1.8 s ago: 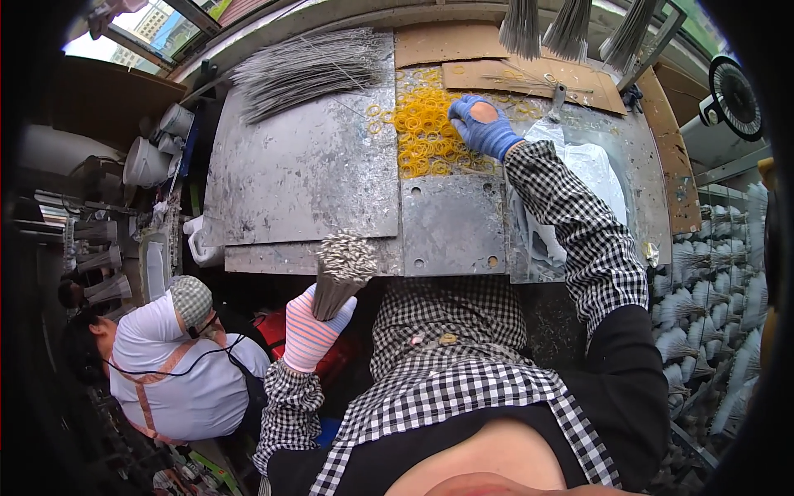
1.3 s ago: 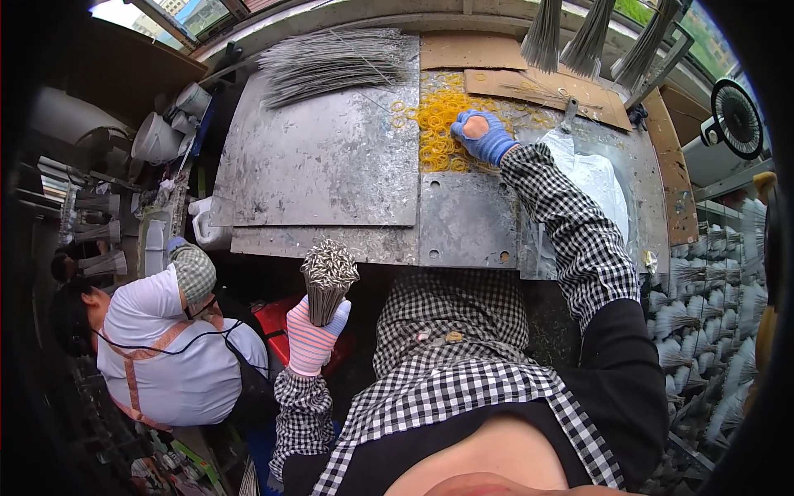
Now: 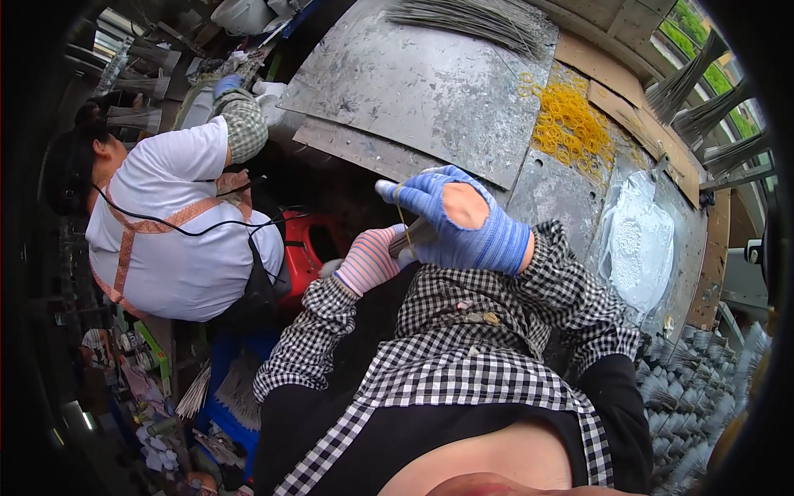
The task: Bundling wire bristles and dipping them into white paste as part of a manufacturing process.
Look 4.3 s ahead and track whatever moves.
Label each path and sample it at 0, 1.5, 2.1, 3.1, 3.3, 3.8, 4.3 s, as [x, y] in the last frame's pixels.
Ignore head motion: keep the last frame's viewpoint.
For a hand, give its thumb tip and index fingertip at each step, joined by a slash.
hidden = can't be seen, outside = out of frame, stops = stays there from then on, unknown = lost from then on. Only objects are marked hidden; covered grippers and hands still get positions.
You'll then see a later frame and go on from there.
bundle of grey wire bristles: [411, 238] [403, 224] [313, 267] [378, 268] [387, 266] [406, 220] [467, 154]
yellow rubber band: [403, 223] hidden [240, 316] hidden hidden [332, 185] [468, 67]
left hand: [422, 252]/[416, 236] [407, 238]/[402, 215] [306, 258]/[309, 241] [361, 265]/[375, 254] [364, 262]/[379, 249] [375, 208]/[398, 186] [475, 128]/[488, 145]
right hand: [413, 248]/[393, 180] [359, 251]/[363, 223] [339, 357]/[310, 334] [513, 223]/[515, 217] [513, 223]/[515, 217] [539, 190]/[537, 177] [502, 182]/[514, 175]

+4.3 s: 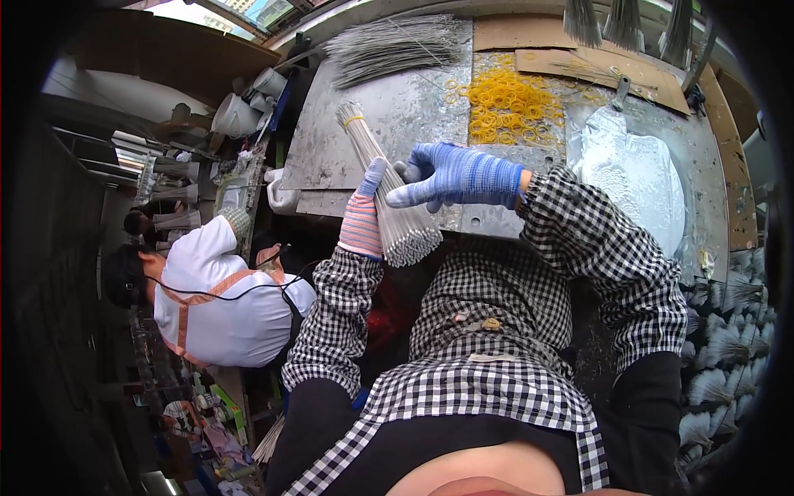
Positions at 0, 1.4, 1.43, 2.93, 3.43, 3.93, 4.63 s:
bundle of grey wire bristles: [386, 186] [498, 114] [502, 113] [653, 190] [643, 179] [640, 183] [446, 125]
yellow rubber band: [352, 120] [465, 23] [466, 20] [701, 238] [695, 219] [701, 230] [518, 184]
left hand: [378, 164]/[405, 170] [514, 151]/[512, 111] [518, 150]/[516, 109] [629, 165]/[646, 156] [618, 172]/[639, 152] [616, 178]/[637, 164] [463, 132]/[464, 130]
right hand: [394, 200]/[421, 187] [534, 185]/[537, 178] [538, 185]/[540, 177] [618, 182]/[615, 165] [601, 184]/[603, 170] [602, 191]/[612, 165] [554, 268]/[555, 251]

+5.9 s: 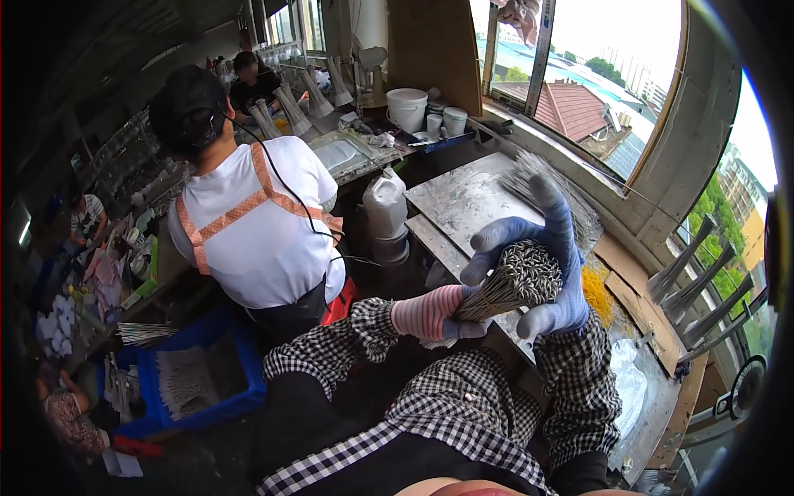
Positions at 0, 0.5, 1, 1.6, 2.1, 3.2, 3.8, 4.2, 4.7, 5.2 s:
bundle of grey wire bristles: [506, 283] [448, 229] [481, 177] [555, 183] [556, 173] [579, 154] [595, 171] [602, 190] [633, 215] [646, 223]
yellow rubber band: [511, 290] hidden hidden [557, 170] [560, 148] [577, 147] [596, 169] [613, 184] [631, 203] [646, 219]
thin metal rod: [670, 212] [670, 212] [670, 212] [670, 212] [659, 221] [671, 214] [679, 210] [697, 216] [674, 252] [688, 260]
left hand: [482, 332]/[501, 306] [445, 249]/[449, 224] [482, 216]/[485, 203] [564, 196]/[563, 186] [567, 165]/[564, 167] [592, 166]/[586, 158] [585, 168]/[574, 147] [604, 198]/[603, 193] [631, 223]/[638, 216] [646, 228]/[648, 222]
right hand: [526, 335]/[527, 176] [436, 195]/[457, 173] [495, 137]/[529, 122] [604, 181]/[620, 154] [621, 201]/[622, 203] [624, 194]/[623, 194] [623, 183]/[625, 184] [640, 198]/[650, 178] [712, 310]/[709, 311] [721, 306]/[716, 302]

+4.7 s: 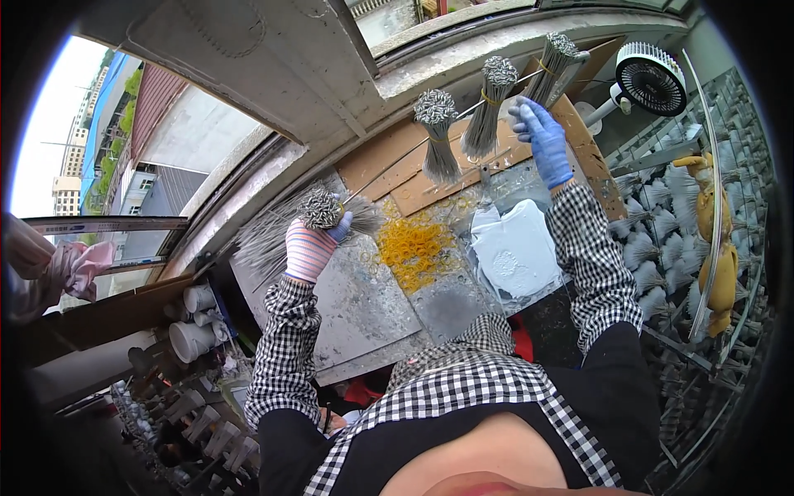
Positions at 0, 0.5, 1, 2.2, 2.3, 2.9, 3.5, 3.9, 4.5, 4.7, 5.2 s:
bundle of grey wire bristles: [337, 213] [351, 191] [319, 184] [574, 430] [607, 448] outside outside outside outside outside hidden
yellow rubber band: [322, 225] [346, 189] hidden hidden hidden outside outside outside outside outside hidden
thin metal rod: [407, 154] [432, 128] [426, 108] [610, 460] [613, 468] outside outside outside outside outside outside
bundle of grey wire bristles: [438, 134] [430, 130] [400, 135] [582, 479] [595, 488] outside outside outside outside outside outside
bundle of grey wire bristles: [488, 107] [486, 100] [463, 107] [599, 462] [600, 472] outside outside outside outside outside outside
bundle of grey wire bristles: [545, 74] [550, 63] [531, 74] [610, 469] [598, 481] outside outside outside outside outside outside
left hand: [347, 221]/[339, 204] [360, 198]/[349, 181] [315, 197]/[306, 182] [555, 432]/[572, 434] [596, 446]/[608, 451] outside outside outside outside outside unknown
right hand: [522, 109]/[516, 102] [526, 73]/[512, 71] [496, 80]/[483, 83] outside/[599, 493] outside outside outside outside outside outside outside

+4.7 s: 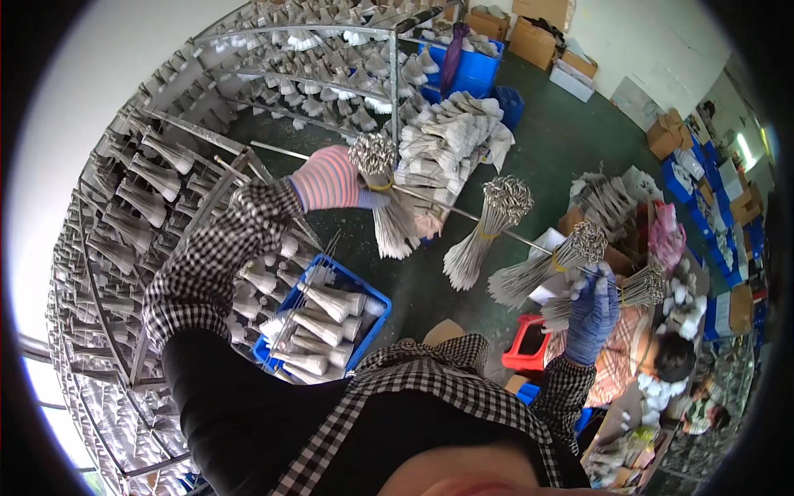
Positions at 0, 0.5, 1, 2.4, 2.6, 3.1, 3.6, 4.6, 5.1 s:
bundle of grey wire bristles: [385, 192] [336, 96] [256, 107] [200, 110] [199, 117] [201, 130] [205, 131] stops
yellow rubber band: [380, 185] [325, 98] [251, 114] hidden hidden hidden hidden hidden hidden
thin metal rod: [459, 212] [397, 94] [289, 86] [217, 114] [218, 122] [219, 139] [226, 138] stops
bundle of grey wire bristles: [489, 229] [397, 101] [299, 93] [226, 114] [226, 123] [225, 140] stops
bundle of grey wire bristles: [555, 262] [456, 143] [354, 118] [263, 123] [260, 130] [254, 145] stops
bundle of grey wire bristles: [634, 289] [540, 153] [422, 97] [283, 102] [278, 108] [261, 127] stops
left hand: [385, 202]/[383, 171] [330, 102]/[328, 95] [249, 105]/[251, 103] [206, 128]/[206, 130] [208, 139]/[207, 140] [209, 159]/[207, 162] stops
right hand: [607, 281]/[601, 262] [495, 114]/[490, 105] [361, 66]/[360, 62] [249, 94]/[247, 97] [245, 104]/[247, 105] [244, 120]/[245, 120] [246, 123]/[247, 123] stops

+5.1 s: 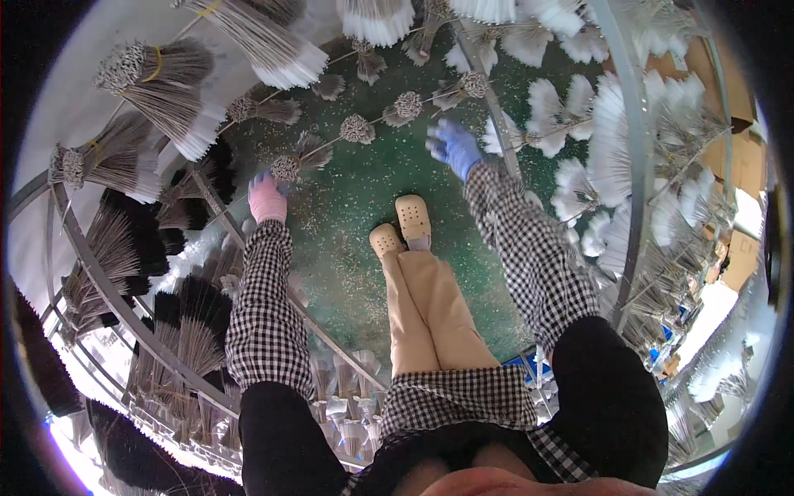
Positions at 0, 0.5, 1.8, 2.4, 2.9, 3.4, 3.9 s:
left hand: [295, 188]/[283, 171] [401, 301]/[395, 286] [552, 420]/[555, 415] [544, 441]/[544, 440] [533, 456]/[532, 454] [498, 475]/[496, 473] [493, 478]/[491, 476]
right hand: [449, 130]/[450, 123] [493, 331]/[494, 322] [493, 431]/[493, 426] [459, 444]/[458, 439] [466, 436]/[465, 431] [474, 442]/[472, 439] [412, 488]/[408, 484]

